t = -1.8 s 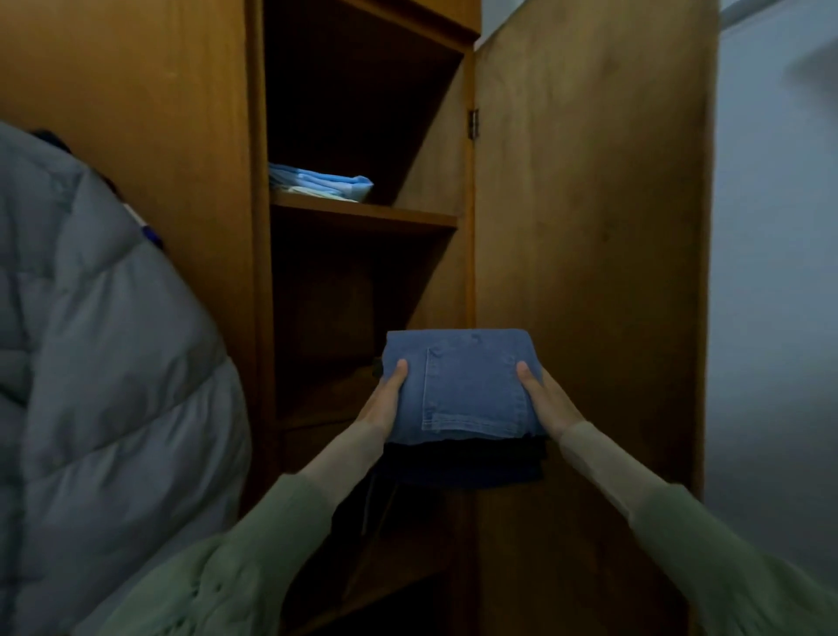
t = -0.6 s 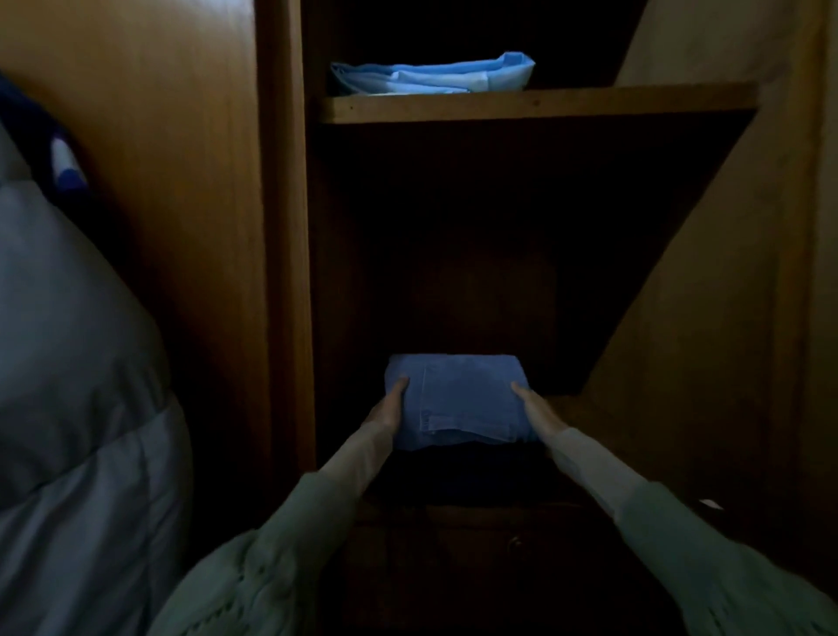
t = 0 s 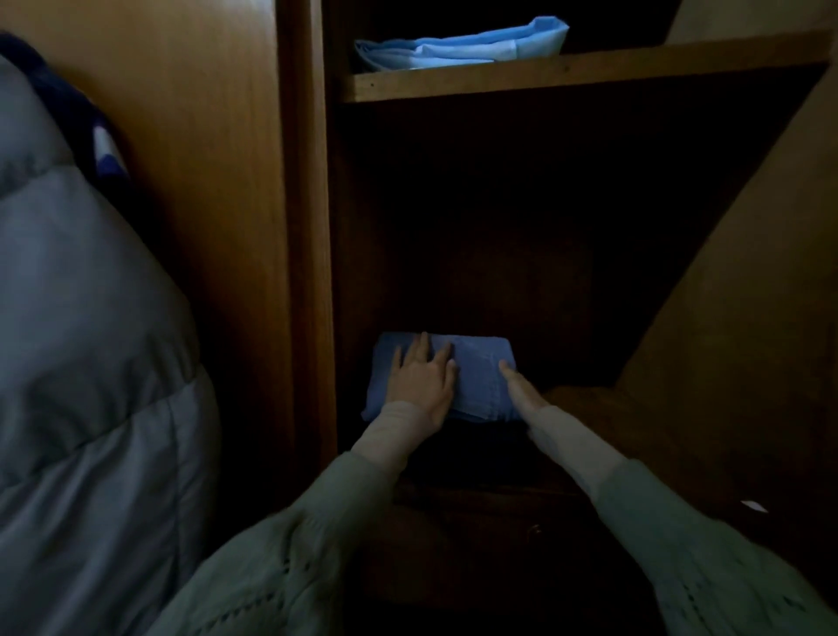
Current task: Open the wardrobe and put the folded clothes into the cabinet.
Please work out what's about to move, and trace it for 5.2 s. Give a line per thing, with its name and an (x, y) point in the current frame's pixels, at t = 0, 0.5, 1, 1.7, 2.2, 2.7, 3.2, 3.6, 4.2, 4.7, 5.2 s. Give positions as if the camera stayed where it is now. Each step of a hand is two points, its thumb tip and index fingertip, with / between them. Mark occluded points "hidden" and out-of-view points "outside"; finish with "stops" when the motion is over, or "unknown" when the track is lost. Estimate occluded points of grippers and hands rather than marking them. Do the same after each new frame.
left hand: (448, 355)/(443, 331) (423, 361)/(422, 339) (432, 370)/(426, 334) outside/(502, 506) unknown
right hand: (500, 360)/(500, 371) (456, 374)/(454, 345) (465, 366)/(472, 333) outside/(610, 548) unknown

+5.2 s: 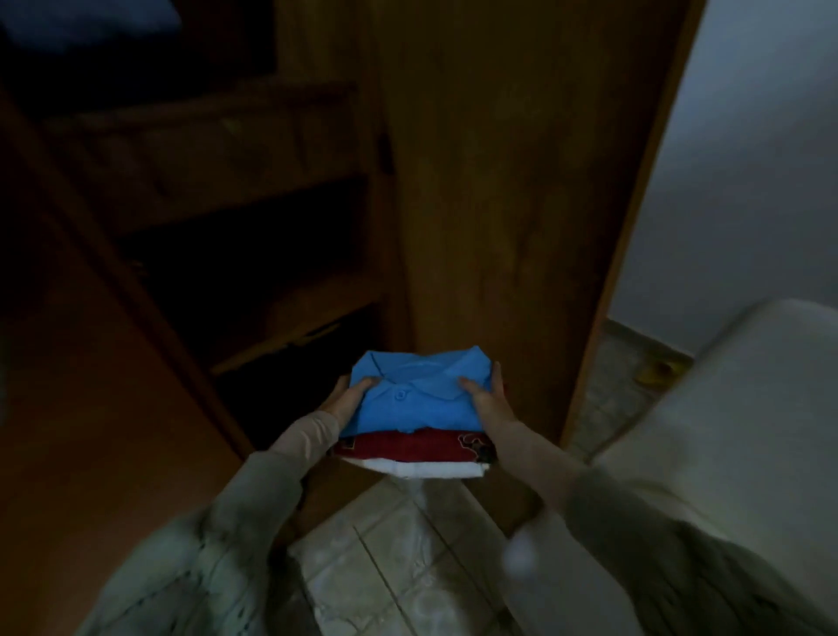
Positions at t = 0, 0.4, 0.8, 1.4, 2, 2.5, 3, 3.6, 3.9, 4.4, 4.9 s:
stack of folded blue, red and white shirts: (418, 410) (302, 178) outside outside outside (272, 11) (270, 6) (268, 8) (267, 10) (252, 6) (252, 6)
left hand: (375, 373)/(357, 370) (243, 156)/(228, 192) outside/(187, 4) outside outside (245, 15)/(223, 6) (261, 49)/(246, 12) (263, 30)/outside (250, 39)/(232, 6) (233, 50)/(233, 15) (227, 92)/(252, 66)
right hand: (455, 374)/(493, 359) (364, 139)/(391, 133) outside outside outside outside outside/(270, 1) (283, 68)/(259, 0) (296, 70)/outside (303, 48)/(275, 1) (304, 67)/(273, 22)

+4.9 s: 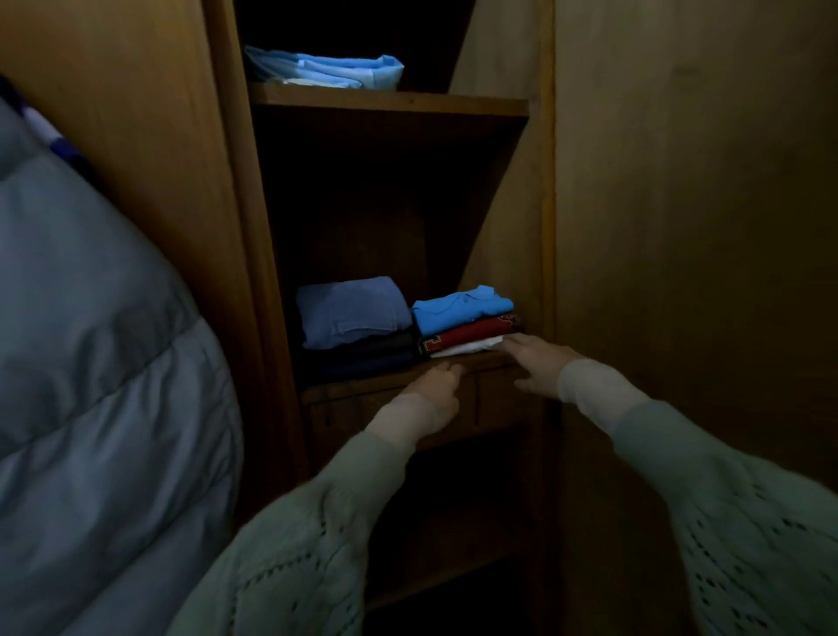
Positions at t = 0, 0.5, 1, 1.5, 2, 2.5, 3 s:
wooden wardrobe door: (694, 256) (694, 256) (694, 256) (694, 256) (602, 210) (472, 237) (440, 219)
left hand: (444, 393)/(463, 366) (612, 350)/(610, 308) outside outside outside/(814, 43) (437, 242)/(401, 137) (314, 261)/(293, 182)
right hand: (513, 378)/(488, 339) (715, 249)/(689, 192) outside outside outside (439, 135)/(420, 21) (340, 222)/(302, 131)

